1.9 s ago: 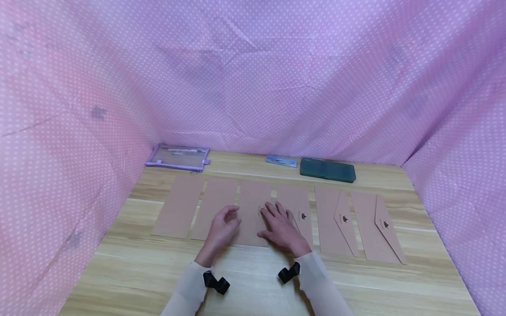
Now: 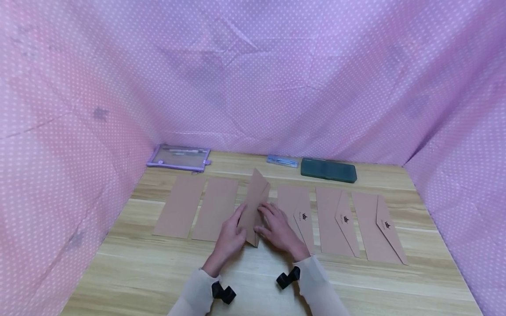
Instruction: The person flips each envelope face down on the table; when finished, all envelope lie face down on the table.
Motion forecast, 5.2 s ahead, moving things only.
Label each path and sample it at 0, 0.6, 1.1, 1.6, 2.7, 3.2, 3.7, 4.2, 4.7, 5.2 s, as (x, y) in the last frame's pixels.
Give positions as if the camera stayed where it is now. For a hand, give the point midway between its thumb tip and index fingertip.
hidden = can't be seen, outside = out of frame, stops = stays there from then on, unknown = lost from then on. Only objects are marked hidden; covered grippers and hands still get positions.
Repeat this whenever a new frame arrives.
brown paper envelope: (255, 208) (258, 207) (261, 206) (263, 207) (268, 211) (267, 213) (263, 214) (260, 211) (257, 212) (255, 212)
left hand: (242, 217) (254, 222) (258, 228) (260, 230) (259, 239) (258, 235) (246, 220) (242, 216) (240, 217) (238, 216)
right hand: (254, 219) (256, 209) (265, 203) (269, 201) (274, 208) (275, 209) (271, 210) (275, 208) (271, 212) (268, 215)

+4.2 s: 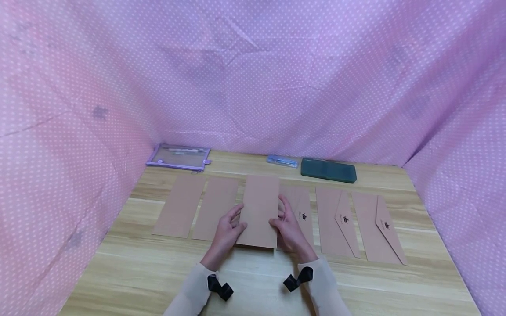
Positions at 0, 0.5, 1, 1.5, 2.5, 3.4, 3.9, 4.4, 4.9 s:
left hand: (242, 216) (239, 217) (238, 216) (238, 217) (239, 231) (236, 232) (235, 230) (248, 219) (265, 220)
right hand: (275, 208) (271, 212) (268, 215) (270, 217) (266, 222) (268, 223) (268, 223) (283, 218) (303, 215)

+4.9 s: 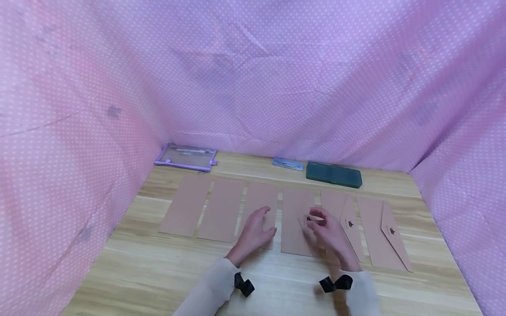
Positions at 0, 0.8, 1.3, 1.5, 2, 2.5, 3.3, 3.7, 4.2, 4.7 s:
left hand: (271, 221) (287, 223) (288, 223) (289, 224) (291, 224) (290, 223) (291, 224) (291, 227) (296, 231) (299, 231)

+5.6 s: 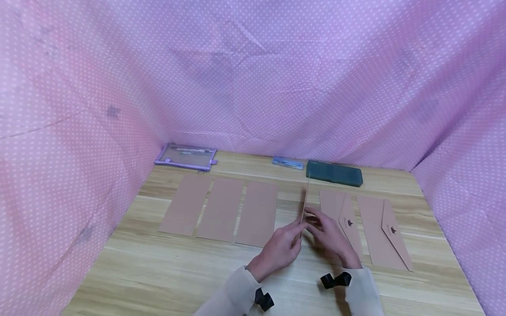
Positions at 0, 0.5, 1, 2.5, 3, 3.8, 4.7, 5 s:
left hand: (305, 233) (310, 239) (315, 243) (318, 248) (289, 218) (291, 222) (286, 217) (285, 219)
right hand: (304, 218) (310, 211) (319, 203) (314, 214) (315, 214) (320, 210) (321, 217) (319, 221)

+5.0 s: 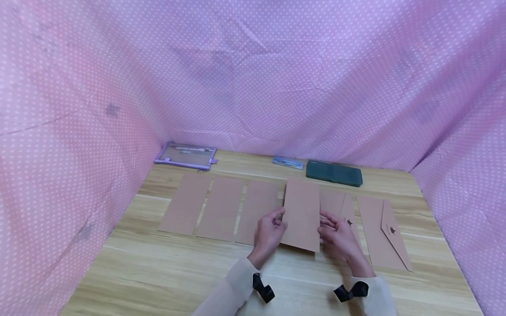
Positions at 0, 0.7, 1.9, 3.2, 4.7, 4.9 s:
left hand: (285, 219) (289, 230) (288, 237) (291, 239) (336, 238) (339, 243)
right hand: (319, 221) (318, 224) (314, 226) (314, 228) (354, 224) (353, 227)

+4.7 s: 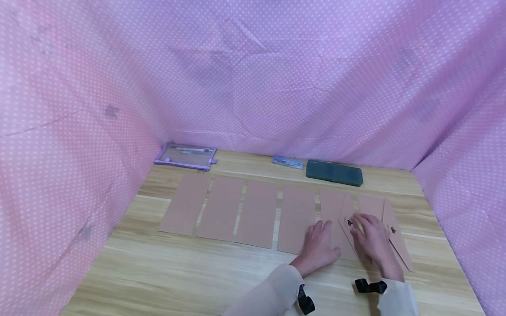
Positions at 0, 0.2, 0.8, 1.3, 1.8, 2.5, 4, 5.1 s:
brown paper envelope: (340, 224) (340, 224) (340, 224) (340, 224) (340, 224) (341, 224) (343, 219) (350, 220)
left hand: (336, 238) (339, 243) (342, 237) (337, 230) (340, 228) (330, 223) (352, 238) (364, 254)

